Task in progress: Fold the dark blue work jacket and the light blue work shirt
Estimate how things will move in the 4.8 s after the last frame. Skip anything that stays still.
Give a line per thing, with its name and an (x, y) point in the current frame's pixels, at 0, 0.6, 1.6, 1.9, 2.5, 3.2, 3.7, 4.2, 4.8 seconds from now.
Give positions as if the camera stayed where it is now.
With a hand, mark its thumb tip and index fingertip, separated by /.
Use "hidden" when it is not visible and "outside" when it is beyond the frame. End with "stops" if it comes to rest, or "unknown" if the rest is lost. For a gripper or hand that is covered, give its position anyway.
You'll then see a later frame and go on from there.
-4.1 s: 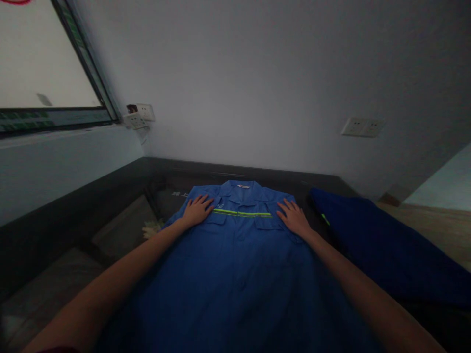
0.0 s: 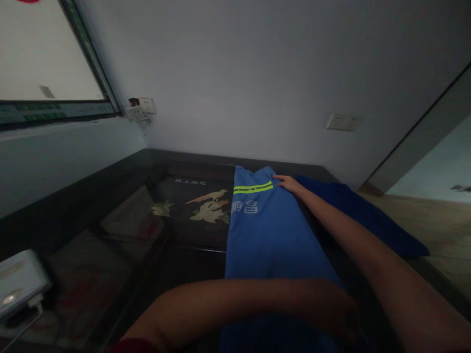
light blue work shirt with reflective stripe: (269, 250) (276, 254) (288, 271) (281, 268) (263, 275) (259, 260) (261, 262) (255, 253) (251, 249)
left hand: (354, 351)/(350, 338) (389, 347)/(378, 329) (278, 333)/(292, 298) outside/(290, 320) (239, 334)/(262, 316) (252, 210)/(254, 202) (252, 211)/(255, 203) (240, 185)/(236, 182) (246, 185)/(247, 182)
right hand: (277, 187)/(271, 176) (284, 200)/(277, 190) (293, 209)/(291, 199) (294, 219)/(288, 210) (295, 249)/(289, 238) (284, 200)/(286, 202) (287, 205)/(289, 204) (253, 181)/(253, 180) (248, 181)/(248, 182)

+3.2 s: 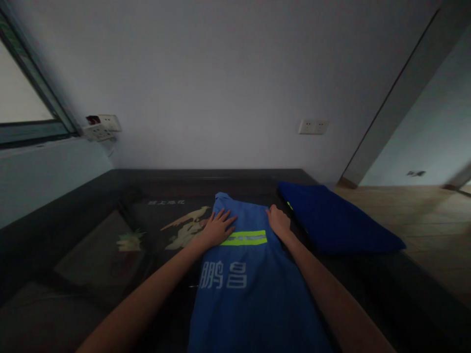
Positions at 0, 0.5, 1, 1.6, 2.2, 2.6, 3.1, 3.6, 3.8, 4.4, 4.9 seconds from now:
light blue work shirt with reflective stripe: (250, 280) (252, 280) (244, 271) (239, 265) stops
left hand: (235, 228)/(237, 217) (236, 229)/(239, 218) (221, 200)/(217, 197) (227, 199)/(228, 196) (228, 196)/(229, 194) (226, 193)/(227, 192) (220, 189)/(222, 189) (215, 195)/(219, 193) (216, 196)/(218, 193) (221, 195)/(221, 193) (216, 200)/(217, 197)
right hand: (268, 211)/(270, 212) (271, 216)/(274, 214) (234, 194)/(234, 193) (229, 194)/(230, 196) (232, 200)/(233, 196) (233, 194)/(234, 194) stops

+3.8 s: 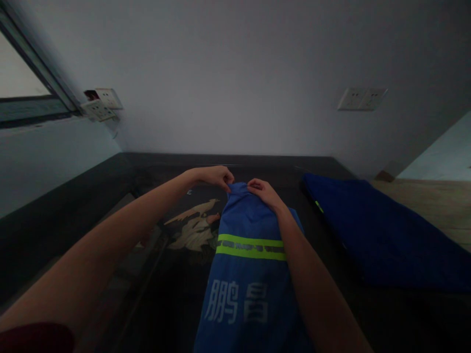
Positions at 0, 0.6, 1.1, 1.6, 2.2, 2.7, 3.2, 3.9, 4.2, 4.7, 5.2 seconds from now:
light blue work shirt with reflective stripe: (250, 278) (251, 279) (250, 278) (251, 279) (250, 277) (251, 276) (251, 276) (251, 276) (251, 278) (266, 304) (265, 314)
left hand: (225, 191)/(228, 187) (232, 189)/(231, 188) (226, 195)/(227, 191) (225, 193)/(229, 193) (239, 179)/(234, 187) (238, 187)/(235, 190) (236, 179)/(234, 184) (237, 187)/(236, 190) (238, 198)/(233, 201) (236, 209)/(223, 213) (226, 212)/(224, 210)
right hand: (247, 189)/(248, 188) (246, 189)/(247, 188) (244, 191)/(245, 190) (244, 190)/(245, 190) (247, 186)/(247, 187) (246, 187)/(246, 188) (247, 186)/(248, 187) (247, 187)/(246, 188) (247, 190)/(245, 191) (294, 211)/(299, 215) (289, 223)/(291, 223)

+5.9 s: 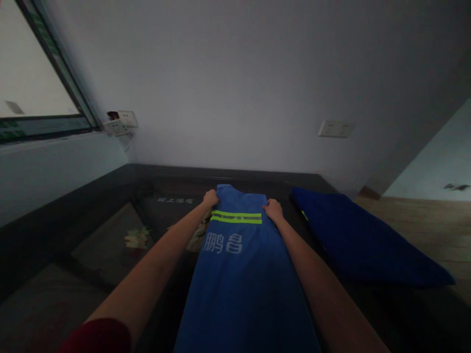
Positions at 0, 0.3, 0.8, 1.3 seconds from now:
left hand: (219, 200)/(216, 197) (220, 199)/(214, 192) (244, 202)/(244, 195) (240, 197)/(242, 194)
right hand: (264, 207)/(265, 206) (265, 206)/(268, 204) (260, 230)/(259, 218) (260, 229)/(260, 218)

